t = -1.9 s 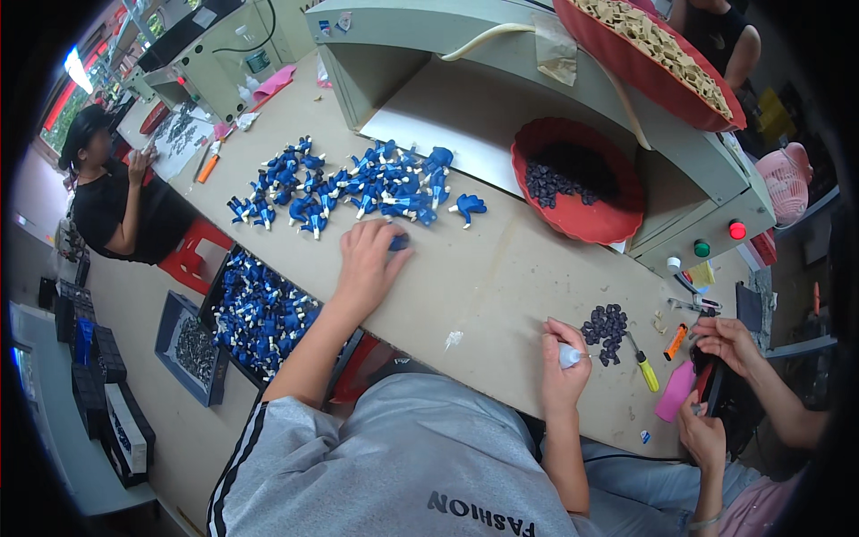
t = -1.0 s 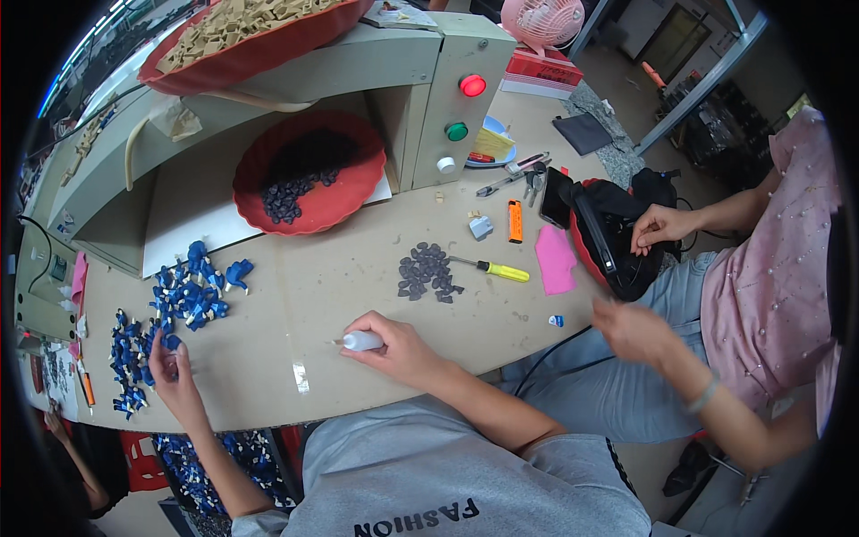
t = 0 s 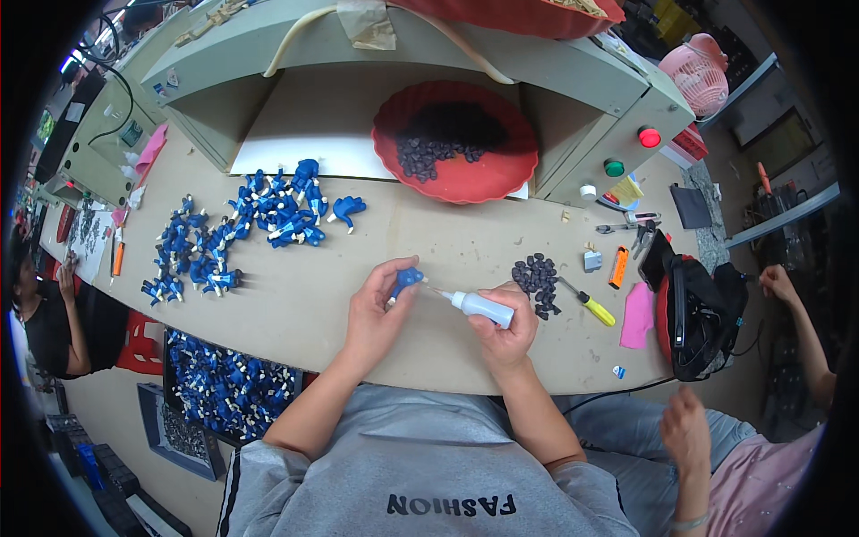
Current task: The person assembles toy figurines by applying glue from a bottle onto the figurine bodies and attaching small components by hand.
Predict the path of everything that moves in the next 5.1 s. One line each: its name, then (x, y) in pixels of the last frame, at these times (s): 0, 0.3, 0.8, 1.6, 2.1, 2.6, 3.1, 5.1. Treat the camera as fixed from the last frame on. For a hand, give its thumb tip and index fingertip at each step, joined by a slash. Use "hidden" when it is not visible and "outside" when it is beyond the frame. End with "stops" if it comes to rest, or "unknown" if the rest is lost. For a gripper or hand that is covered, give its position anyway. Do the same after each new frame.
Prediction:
white glue bottle: (482, 307) (470, 314) (466, 312) (467, 314) (468, 312) (471, 306) (473, 306) (512, 338)
blue toy figurine: (405, 279) (406, 281) (406, 282) (406, 282) (404, 282) (405, 282) (405, 281) (446, 320)
right hand: (459, 316)/(487, 296) (443, 328)/(474, 300) (439, 326)/(470, 298) (440, 328)/(470, 300) (441, 326)/(472, 299) (445, 318)/(475, 294) (447, 316)/(476, 294) (477, 336)/(482, 326)

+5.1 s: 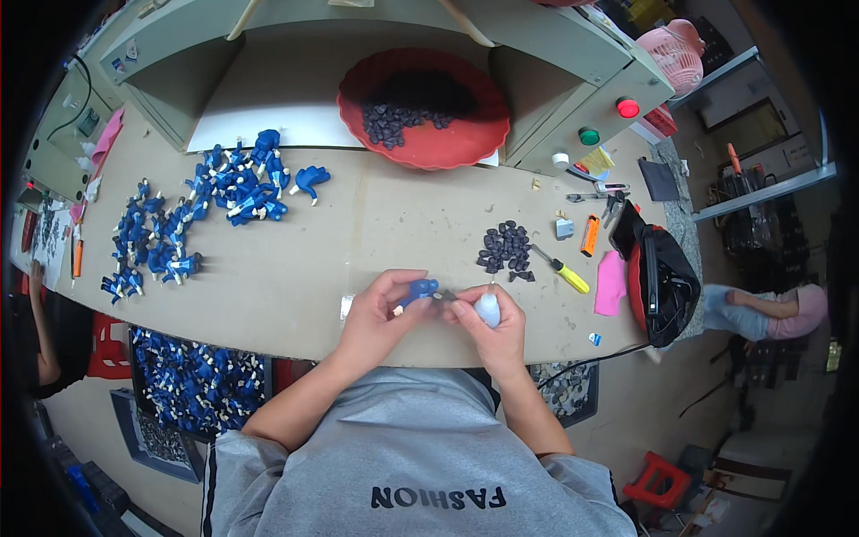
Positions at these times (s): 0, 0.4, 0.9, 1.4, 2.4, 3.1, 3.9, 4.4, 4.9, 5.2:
white glue bottle: (489, 307) (467, 323) (470, 325) (469, 332) (456, 333) (446, 316) (412, 122) (457, 260) (468, 295) (471, 295)
blue toy figurine: (419, 291) (419, 295) (426, 301) (426, 302) (417, 304) (408, 297) (350, 256) (386, 276) (409, 287) (414, 288)
small dark toy component: hidden hidden hidden hidden hidden hidden hidden (425, 262) (435, 287) (439, 286)
left hand: (426, 305)/(428, 279) (424, 308)/(421, 278) (425, 311)/(425, 283) (430, 311)/(426, 281) (415, 319)/(418, 283) (408, 308)/(408, 278) (353, 267)/(348, 244) (386, 284)/(388, 261) (410, 295)/(413, 273) (416, 299)/(417, 274)
right hand: (452, 307)/(456, 296) (438, 307)/(449, 294) (441, 312)/(450, 298) (442, 314)/(451, 300) (445, 327)/(444, 289) (438, 321)/(432, 279) (404, 133)/(410, 118) (425, 272)/(423, 257) (437, 296)/(442, 287) (441, 296)/(446, 286)

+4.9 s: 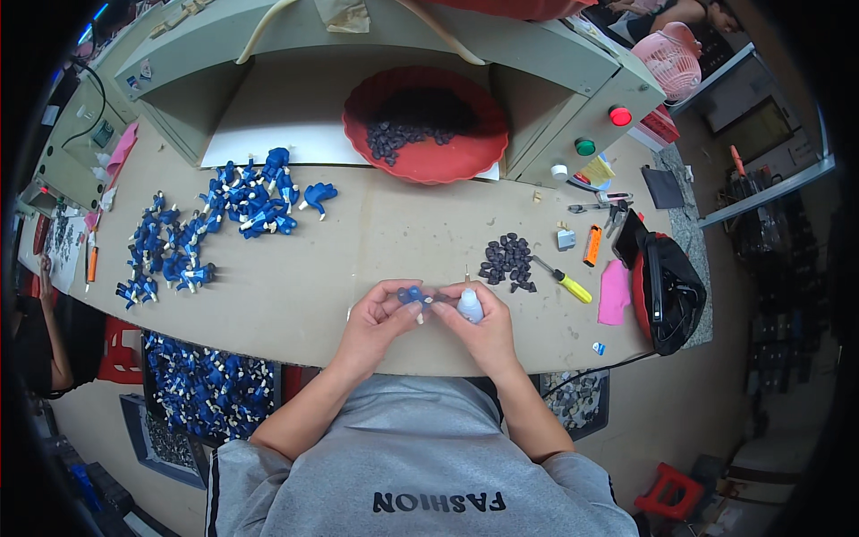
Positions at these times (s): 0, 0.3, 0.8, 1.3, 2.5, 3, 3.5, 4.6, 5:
white glue bottle: (470, 305) (473, 305) (472, 320) (460, 336) (468, 351) (471, 348) (472, 331) (493, 317) (494, 320)
blue toy figurine: (412, 297) (417, 299) (418, 303) (424, 310) (429, 319) (431, 320) (424, 311) hidden hidden
small dark toy component: (438, 297) (441, 296) (436, 296) (439, 302) (447, 310) (448, 312) hidden hidden hidden
left hand: (413, 304)/(416, 284) (419, 309)/(420, 285) (421, 311)/(421, 284) (427, 317)/(427, 289) (424, 327)/(427, 300) (427, 329)/(432, 299) (429, 319)/(428, 294) (174, 254)/(162, 231) (194, 248)/(185, 228)
right hand: (440, 305)/(444, 297) (444, 306)/(448, 296) (440, 312)/(448, 298) (443, 318)/(448, 305) (448, 327)/(453, 318) (448, 328)/(452, 315) (450, 322)/(447, 298) (471, 308)/(470, 288) (475, 309)/(474, 289)

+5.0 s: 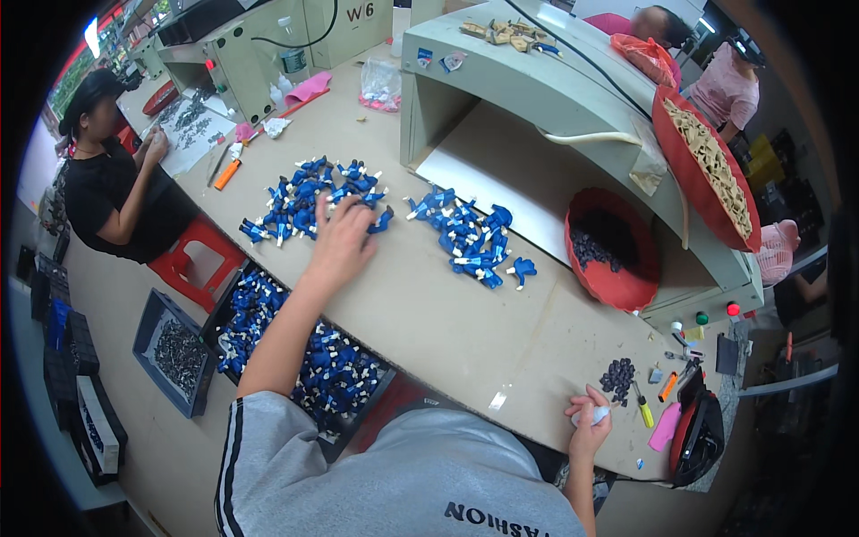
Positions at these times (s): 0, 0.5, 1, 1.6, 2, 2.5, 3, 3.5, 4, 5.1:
white glue bottle: (593, 416) (592, 418) (588, 389) (608, 371) (591, 380) (588, 379) (589, 380) (588, 383) (594, 383) (592, 401)
blue toy figurine: (429, 204) (456, 223) (476, 276) (547, 340) (546, 339) (545, 339) (545, 340) (545, 340) (548, 340) (561, 372)
left hand: (379, 241)/(381, 219) (456, 236)/(458, 207) (487, 293)/(477, 263) (546, 351)/(550, 332) (544, 349)/(545, 331) (543, 351)/(546, 333) (542, 351)/(545, 333) (545, 350)/(545, 332) (547, 350)/(548, 333) (561, 378)/(568, 364)
right hand: (584, 404)/(588, 389) (581, 407)/(585, 395) (572, 392)/(577, 383) (597, 374)/(611, 365) (566, 387)/(598, 370) (562, 387)/(597, 369) (563, 386)/(597, 369) (563, 389)/(595, 372) (572, 387)/(600, 373) (576, 388)/(579, 385)

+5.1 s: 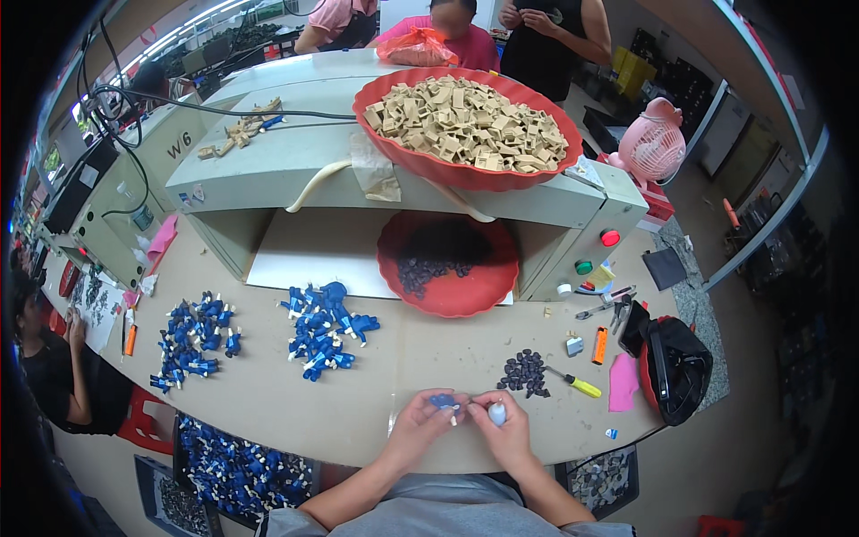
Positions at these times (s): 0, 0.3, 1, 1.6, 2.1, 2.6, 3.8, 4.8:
white glue bottle: (497, 413) (492, 422) (482, 428) (485, 424) (472, 430) (450, 272) (488, 409) (475, 415)
blue toy figurine: (443, 403) (441, 404) (441, 407) (447, 411) (442, 413) (400, 391) (419, 403) (419, 402)
left hand: (444, 409)/(448, 392) (444, 410)/(446, 395) (444, 414)/(441, 392) (450, 418)/(447, 395) (449, 417)/(444, 396) (406, 397)/(403, 377) (424, 410)/(417, 391) (423, 411)/(414, 393)
right hand: (469, 410)/(474, 405) (471, 413)/(475, 402) (455, 416)/(460, 404) (462, 418)/(463, 401) (463, 419)/(454, 400) (450, 279)/(448, 269) (464, 415)/(472, 391) (453, 427)/(474, 404)

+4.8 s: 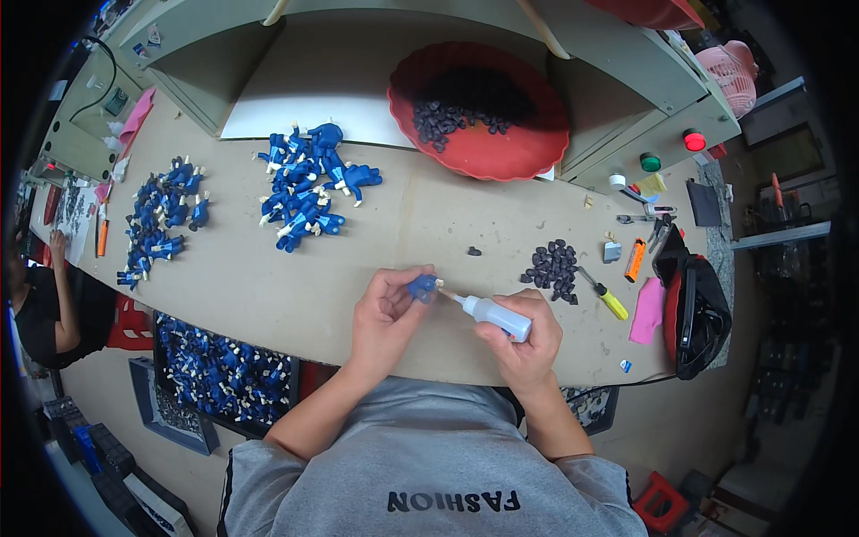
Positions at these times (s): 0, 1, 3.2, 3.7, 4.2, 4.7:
white glue bottle: (497, 317) (495, 322) (495, 296) (491, 317) (488, 322) (567, 341)
blue toy figurine: (423, 286) (423, 286) (434, 302) (433, 296) (437, 297) (286, 285)
small dark toy component: (474, 251) (474, 251) (448, 299) (450, 288) hidden hidden
left hand: (427, 299)/(418, 274) (425, 297)/(416, 276) (429, 309)/(433, 282) (438, 306)/(438, 270) (442, 306)/(441, 277) (297, 289)/(285, 270)
right hand: (466, 329)/(498, 302) (461, 334)/(496, 303) (456, 306)/(462, 306) (461, 303)/(465, 281) (458, 308)/(460, 290) (546, 320)/(554, 304)

